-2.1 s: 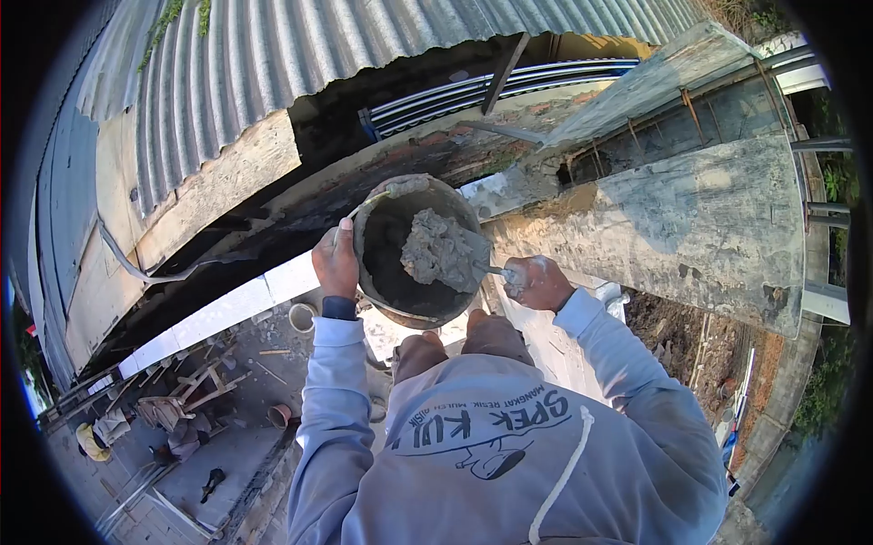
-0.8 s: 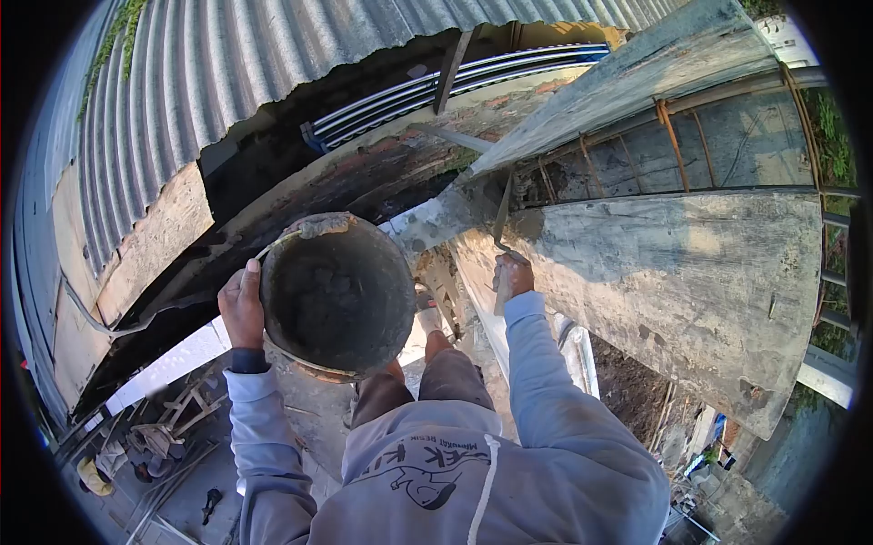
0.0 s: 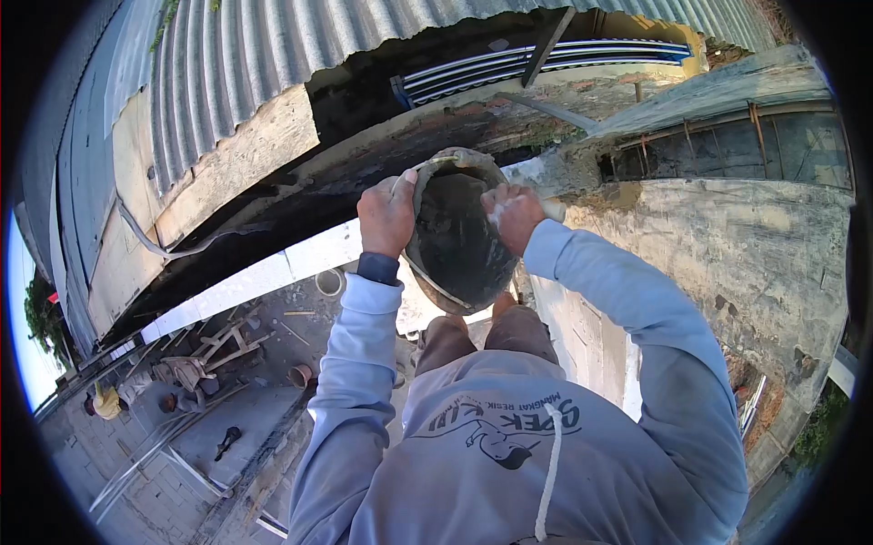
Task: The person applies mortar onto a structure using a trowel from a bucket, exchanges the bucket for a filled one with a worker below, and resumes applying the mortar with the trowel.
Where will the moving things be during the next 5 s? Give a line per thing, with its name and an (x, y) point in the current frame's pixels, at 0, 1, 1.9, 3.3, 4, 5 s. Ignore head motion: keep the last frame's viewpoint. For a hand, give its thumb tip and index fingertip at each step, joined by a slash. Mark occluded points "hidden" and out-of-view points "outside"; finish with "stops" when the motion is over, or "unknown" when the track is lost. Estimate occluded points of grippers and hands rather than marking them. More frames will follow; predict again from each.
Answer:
steel trowel with wooden handle: (491, 215) (474, 278) (596, 217) (497, 266) (601, 211) (573, 187)
mortar-stained white bucket with handle grip: (457, 232) (434, 246) (451, 231) (447, 243) (448, 230) (495, 213)
left hand: (411, 175)/(409, 190) (363, 194)/(365, 212) (370, 181)/(374, 203) (368, 200)/(379, 215) (358, 191)/(368, 213) (439, 156)/(437, 182)
right hand: (502, 221)/(499, 207) (510, 307)/(500, 283) (601, 238)/(599, 242) (522, 298)/(514, 271) (616, 228)/(605, 234) (578, 204)/(573, 212)

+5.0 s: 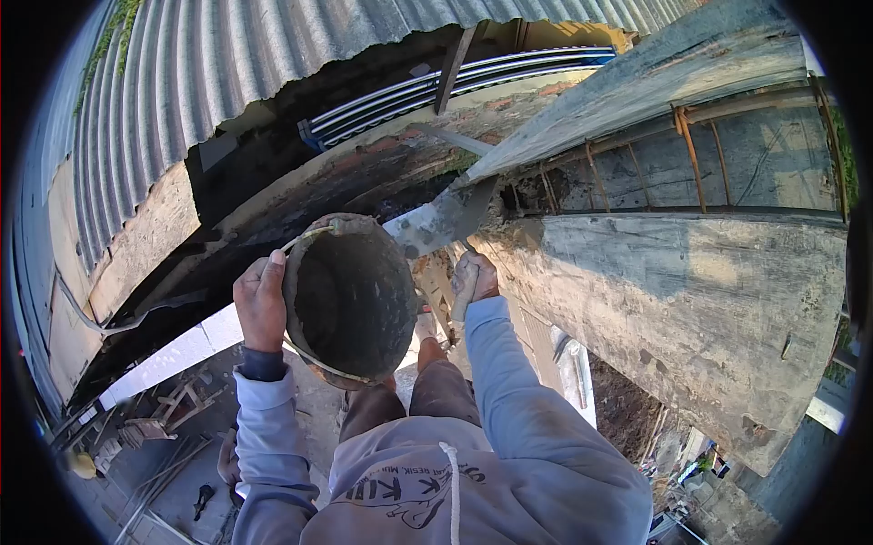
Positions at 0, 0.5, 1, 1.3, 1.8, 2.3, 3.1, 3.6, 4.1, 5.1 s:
steel trowel with wooden handle: (465, 234) (473, 271) (321, 319) (329, 353) (357, 339) (349, 334) (370, 348) (341, 360) (331, 371) (508, 257)
mortar-stained white bucket with handle grip: (348, 300) (310, 310) (308, 333) (309, 344) (306, 355) (302, 356) (309, 365) (306, 356) (311, 350) (274, 341)
left hand: (276, 251)/(285, 274) (230, 268)/(243, 283) (229, 315)/(244, 320) (229, 331)/(243, 329) (250, 333)/(259, 331) (236, 327)/(248, 326) (263, 355)/(275, 361) (248, 339)/(261, 352) (233, 340)/(251, 349) (192, 357)/(215, 361)
right hand: (473, 253)/(468, 263) (471, 302)/(475, 306) (331, 352)/(334, 340) (361, 383)/(362, 374) (381, 363)/(380, 347) (383, 361)/(379, 345) (384, 350)/(394, 348) (367, 394)/(367, 387) (359, 419)/(350, 392) (519, 281)/(515, 282)

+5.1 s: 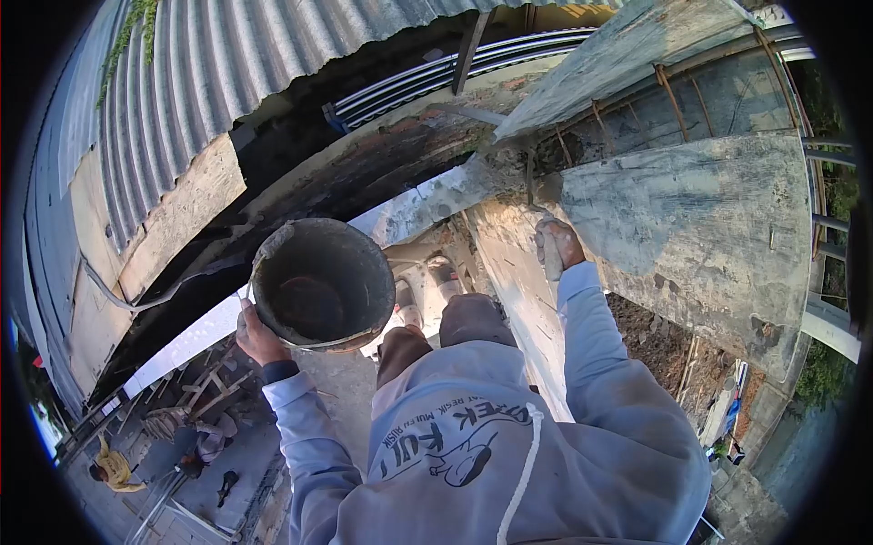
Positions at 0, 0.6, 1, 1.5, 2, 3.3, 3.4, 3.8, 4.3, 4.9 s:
steel trowel with wooden handle: (533, 204) (524, 197) (518, 199) (451, 229) (377, 320) (469, 274) (507, 227) (516, 203) (515, 250) (368, 243)
mortar-stained white bucket with handle grip: (322, 285) (323, 283) (319, 292) (311, 313) (307, 335) (297, 384) (297, 389) (298, 388) (318, 406) (365, 421)
left hand: (241, 302)/(263, 307) (242, 299)/(261, 305) (241, 317)/(258, 317) (245, 353)/(262, 345) (271, 340)/(286, 337) (249, 427)/(259, 418) (250, 429)/(261, 421) (258, 438)/(268, 431) (320, 437)/(327, 433) (389, 440)/(393, 434)
right hand: (544, 225)/(541, 227) (524, 216)/(526, 221) (520, 215)/(517, 219) (475, 285)/(477, 261) (403, 337)/(405, 334) (502, 301)/(510, 293) (528, 251)/(535, 255) (536, 225)/(538, 229) (507, 238)/(506, 243) (394, 244)/(393, 229)

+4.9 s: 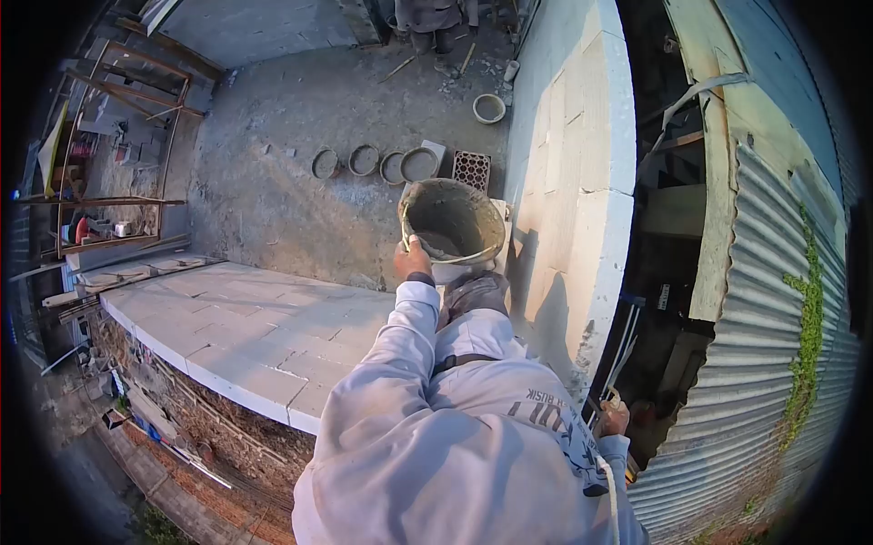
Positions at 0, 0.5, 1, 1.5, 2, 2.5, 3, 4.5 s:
steel trowel with wooden handle: (610, 383) (603, 345) (752, 521) hidden hidden (725, 396) (611, 338) (557, 372)
mortar-stained white bucket with handle grip: (452, 226) (358, 239) hidden hidden hidden hidden hidden hidden
mortar bucket with orange-tinted rim and wire handle: (420, 165) (420, 165) (420, 165) (420, 165) (420, 165) (420, 165) (420, 165) (447, 211)
left hand: (413, 237)/(411, 239) (352, 237)/(341, 245) (477, 185)/(472, 201) (509, 179)/(501, 192) (488, 169)/(480, 181) (588, 240)/(567, 236) outside/(699, 536) (490, 206)/(490, 193)
right hand: (601, 404)/(606, 406) (595, 367)/(595, 371) outside/(723, 537) unknown

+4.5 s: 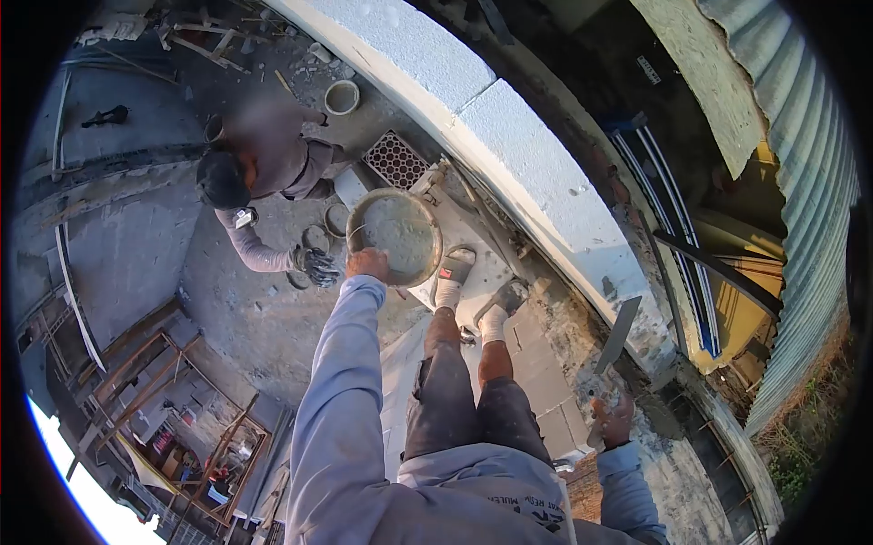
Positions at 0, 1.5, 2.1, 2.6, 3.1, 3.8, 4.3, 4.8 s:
steel trowel with wooden handle: (610, 357) (655, 446) (663, 467) (729, 404) (671, 381) (657, 410) (659, 447) (663, 418)
mortar bucket with orange-tinted rim and wire handle: (394, 238) (666, 488) (721, 416) (659, 313) (687, 361) (692, 382) (678, 357) (676, 361)
left hand: (385, 261)/(374, 244) (699, 544)/outside (765, 408)/(752, 415) (662, 221)/(642, 204) (716, 303)/(684, 305) (729, 346)/(697, 350) (718, 325)/(691, 336) (732, 357)/(706, 354)
right hand: (591, 402)/(604, 387) (623, 473)/(625, 473) (634, 497)/(642, 493) (721, 429)/(724, 421) (666, 405)/(669, 395) (642, 444)/(652, 430) (641, 477)/(640, 469) (653, 429)/(647, 425)

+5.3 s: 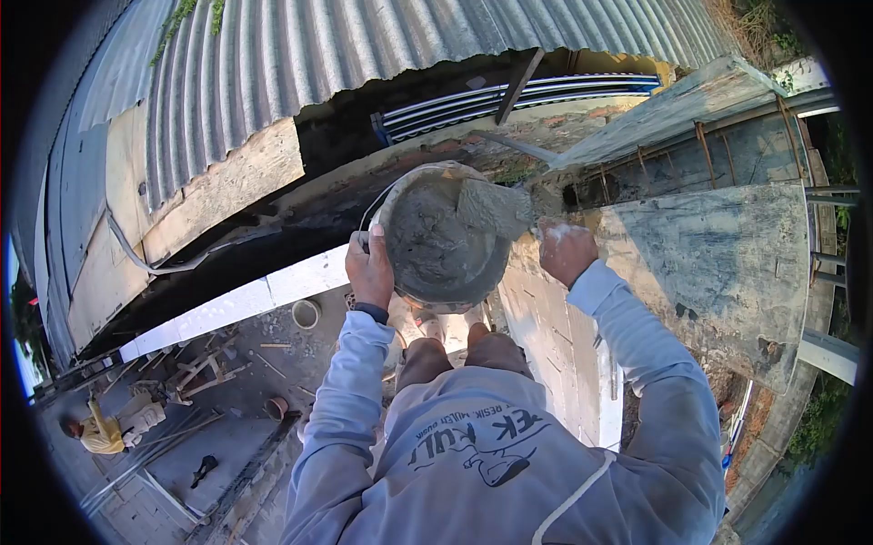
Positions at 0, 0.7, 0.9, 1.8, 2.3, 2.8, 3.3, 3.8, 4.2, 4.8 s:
steel trowel with wooden handle: (518, 221) (466, 258) (473, 265) (561, 234) (467, 270) (468, 271) (520, 276) (569, 230) (544, 212) (534, 235)
left hand: (376, 225)/(376, 247) (376, 239)/(378, 258) (365, 240)/(367, 261) (352, 233)/(359, 255) (375, 240)/(378, 258) (371, 242)/(376, 260) (348, 247)/(358, 261) stops
right hand: (544, 236)/(547, 233) (492, 286)/(495, 258) (501, 294)/(505, 266) (566, 264)/(567, 267) (483, 278)/(488, 271) (489, 294)/(492, 269) (541, 305)/(548, 288) (572, 248)/(569, 255) (547, 221)/(540, 228) (541, 252)/(538, 260)

